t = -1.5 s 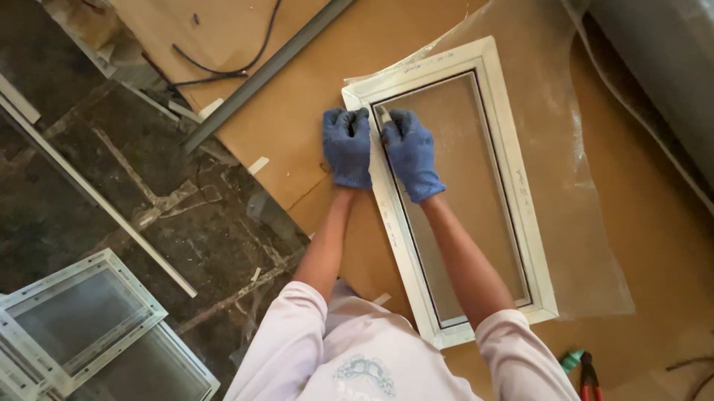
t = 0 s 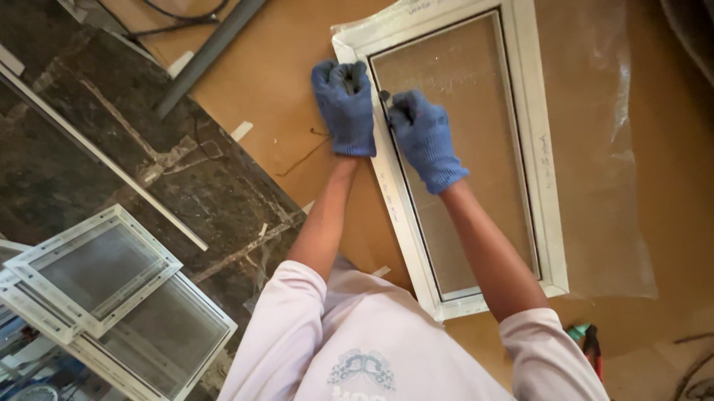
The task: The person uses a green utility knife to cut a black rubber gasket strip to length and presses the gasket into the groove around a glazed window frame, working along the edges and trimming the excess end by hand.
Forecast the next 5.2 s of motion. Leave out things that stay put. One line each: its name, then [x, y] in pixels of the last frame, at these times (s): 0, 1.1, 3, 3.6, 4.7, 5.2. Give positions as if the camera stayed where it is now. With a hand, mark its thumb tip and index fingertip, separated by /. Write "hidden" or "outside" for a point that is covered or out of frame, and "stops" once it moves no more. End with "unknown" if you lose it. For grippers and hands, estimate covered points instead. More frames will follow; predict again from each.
small utility knife blade: [387, 102] [410, 189] [493, 315] [478, 293] [483, 288] [485, 276]
white window frame with mesh: [452, 150] [452, 150] [467, 233] [477, 234] [464, 226] [443, 184]
thin translucent mesh offcut strip: hidden hidden [417, 261] [421, 260] [321, 250] hidden
left hand: [363, 61]/[351, 69] [386, 117]/[373, 125] [411, 197]/[414, 206] [422, 210]/[433, 210] [316, 204]/[322, 207] unknown
right hand: [393, 107]/[397, 102] [416, 202]/[419, 198] [488, 317]/[499, 315] [481, 295]/[488, 293] [486, 290]/[496, 283] [484, 282]/[496, 275]

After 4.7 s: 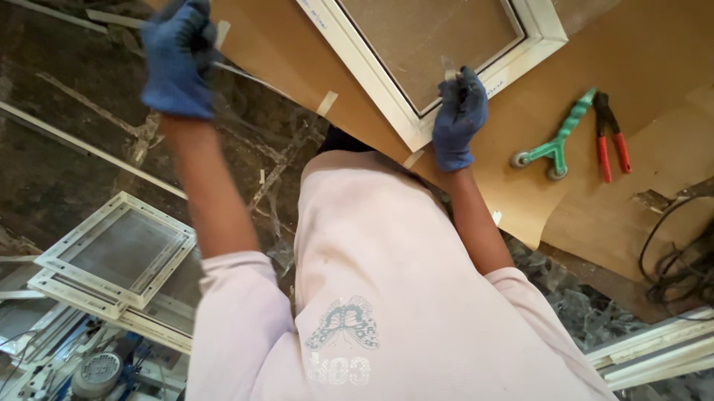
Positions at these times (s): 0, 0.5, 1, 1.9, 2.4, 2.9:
small utility knife blade: [450, 74] [450, 62] [469, 56] outside outside [360, 45]
white window frame with mesh: [422, 31] outside stops
right hand: [453, 75]/[463, 60] [451, 69]/[462, 56] [464, 70]/[477, 47] outside outside [371, 57]/[365, 40]

